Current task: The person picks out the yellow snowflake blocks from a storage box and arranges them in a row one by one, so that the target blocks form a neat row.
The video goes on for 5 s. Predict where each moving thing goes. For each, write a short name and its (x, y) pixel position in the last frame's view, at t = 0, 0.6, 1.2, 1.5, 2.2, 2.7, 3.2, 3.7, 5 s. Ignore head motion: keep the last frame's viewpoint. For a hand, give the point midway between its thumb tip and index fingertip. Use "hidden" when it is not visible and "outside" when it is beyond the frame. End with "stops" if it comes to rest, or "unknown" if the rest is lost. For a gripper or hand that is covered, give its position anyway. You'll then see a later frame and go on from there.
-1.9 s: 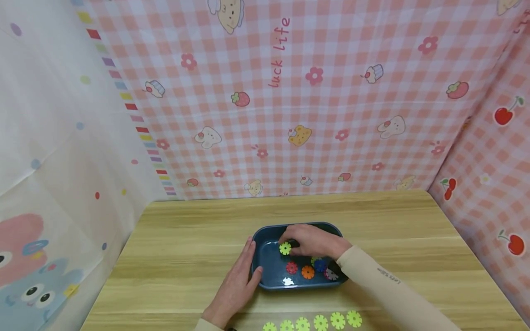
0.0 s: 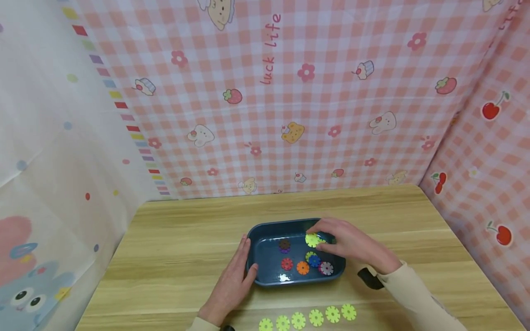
yellow snowflake block: (312, 240) (326, 247) (340, 256) (348, 263) (358, 284) (363, 300) (363, 309) stops
right hand: (308, 238) (320, 243) (335, 252) (342, 260) (351, 279) (353, 293) (355, 302) (354, 304) (323, 253)

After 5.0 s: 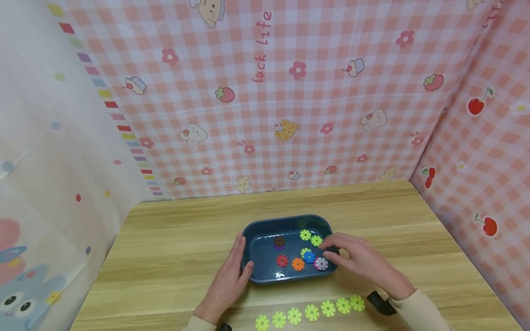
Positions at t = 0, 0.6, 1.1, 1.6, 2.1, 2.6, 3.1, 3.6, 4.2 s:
blue snowflake block: (310, 257) (310, 257) (307, 262) (304, 267) stops
right hand: (317, 249) (300, 248) (295, 252) (292, 253) (298, 251) (289, 249) stops

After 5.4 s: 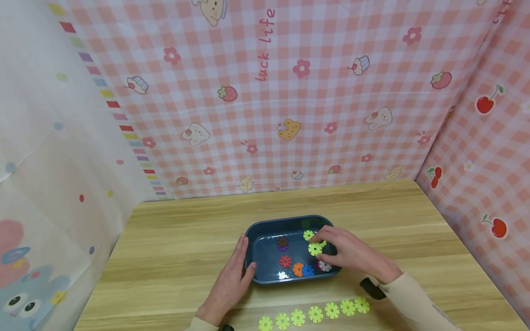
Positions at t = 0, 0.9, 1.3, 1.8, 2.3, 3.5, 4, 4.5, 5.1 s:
yellow snowflake block: (315, 249) (337, 255) (347, 258) (361, 265) (369, 274) (377, 299) stops
right hand: (310, 246) (330, 252) (340, 256) (353, 262) (362, 271) (366, 294) (365, 294) (362, 288) (340, 251)

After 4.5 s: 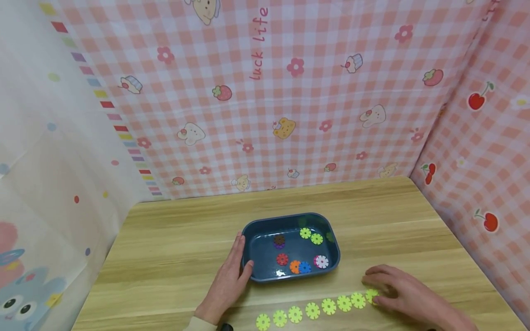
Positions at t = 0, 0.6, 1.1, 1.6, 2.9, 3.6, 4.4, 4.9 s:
yellow snowflake block: (306, 234) (306, 234) (306, 234) (306, 234) (294, 246) stops
right hand: (358, 284) (336, 248) (309, 238) (297, 233) (288, 243) stops

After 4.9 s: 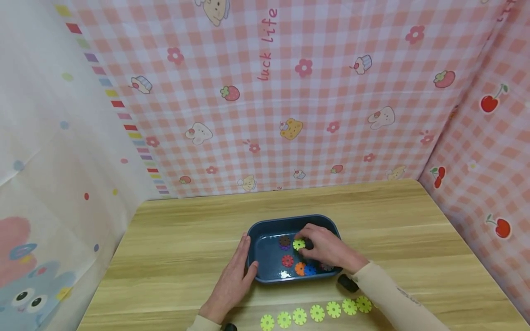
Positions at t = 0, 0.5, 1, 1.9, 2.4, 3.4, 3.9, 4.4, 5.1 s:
yellow snowflake block: (299, 245) (305, 241) (314, 241) (348, 248) (362, 253) (385, 277) (393, 293) (394, 294) (393, 297)
right hand: (294, 242) (300, 240) (309, 239) (340, 246) (353, 252) (377, 273) (382, 287) (382, 290) (381, 292)

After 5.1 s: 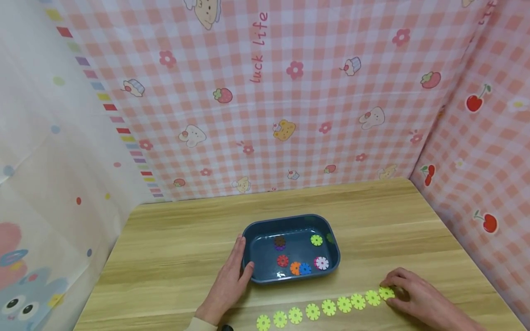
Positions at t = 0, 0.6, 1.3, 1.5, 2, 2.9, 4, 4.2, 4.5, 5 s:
yellow snowflake block: (316, 240) (316, 240) (316, 240) (316, 240) (316, 240) hidden (297, 246) stops
right hand: (374, 289) (373, 283) (350, 261) (343, 257) (325, 249) (297, 243) (289, 245) stops

